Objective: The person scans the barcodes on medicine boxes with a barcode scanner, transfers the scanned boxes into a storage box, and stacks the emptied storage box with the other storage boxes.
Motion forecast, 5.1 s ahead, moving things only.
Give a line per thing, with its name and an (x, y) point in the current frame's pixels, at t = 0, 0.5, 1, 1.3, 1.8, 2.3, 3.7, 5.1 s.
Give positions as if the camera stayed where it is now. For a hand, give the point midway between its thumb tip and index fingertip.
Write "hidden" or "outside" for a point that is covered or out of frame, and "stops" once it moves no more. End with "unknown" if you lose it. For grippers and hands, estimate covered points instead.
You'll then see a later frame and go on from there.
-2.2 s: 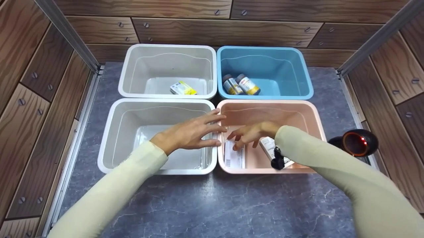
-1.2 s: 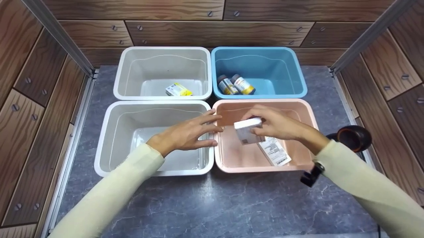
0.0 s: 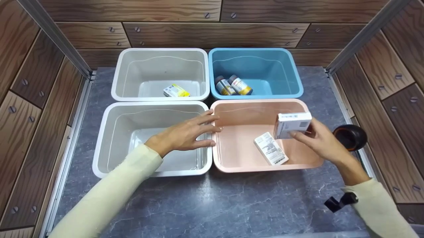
white medicine box with red-orange trim: (293, 125) (324, 117) (343, 133) (333, 144) (330, 147) (331, 147) (253, 61) (179, 81)
right hand: (295, 129) (332, 116) (354, 130) (340, 142) (335, 149) (338, 148) (264, 56) (191, 78)

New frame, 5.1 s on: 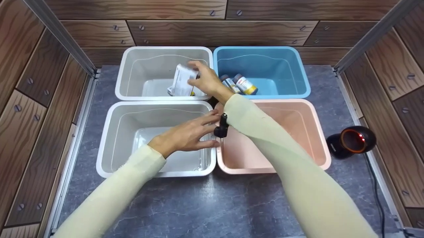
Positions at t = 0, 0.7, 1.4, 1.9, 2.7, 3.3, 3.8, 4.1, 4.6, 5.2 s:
white and green medicine box: (276, 150) (276, 150) (276, 150) (276, 152) (271, 125) (277, 125) (287, 120) (287, 120) (288, 126) (289, 128)
right hand: (196, 77) (238, 107) (264, 136) (269, 144) (277, 120) (293, 124) (301, 125) (296, 125) (296, 122) (304, 126)

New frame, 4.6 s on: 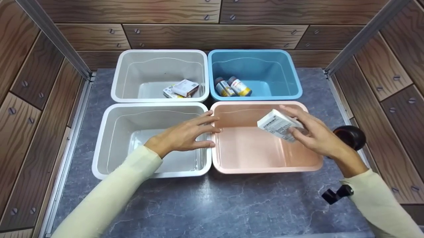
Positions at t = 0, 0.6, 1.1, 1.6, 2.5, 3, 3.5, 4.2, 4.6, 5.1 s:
white and green medicine box: (280, 126) (281, 127) (279, 124) (289, 120) (332, 124) (325, 132) (327, 120) (331, 101) (301, 80) (254, 73)
right hand: (288, 122) (296, 126) (299, 124) (311, 120) (345, 137) (332, 144) unknown

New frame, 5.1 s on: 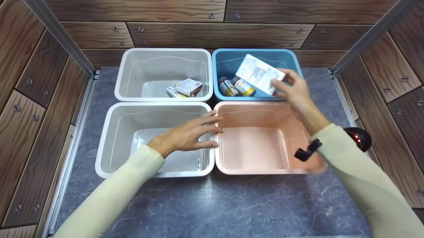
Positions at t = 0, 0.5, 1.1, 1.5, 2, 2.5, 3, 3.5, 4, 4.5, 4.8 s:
white and green medicine box: (260, 74) (222, 71) (184, 70) (178, 76) (155, 81) stops
right hand: (276, 81) (240, 76) (203, 75) (192, 80) (192, 77) (219, 78) (277, 92) (318, 109) (326, 134) (322, 142) (322, 142)

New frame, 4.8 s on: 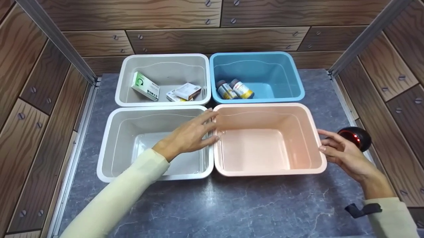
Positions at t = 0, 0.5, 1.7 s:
pink plastic storage box: (269, 139) (269, 140) (280, 139)
left hand: (225, 133) (224, 123) (233, 114)
right hand: (321, 142) (321, 141) (337, 141)

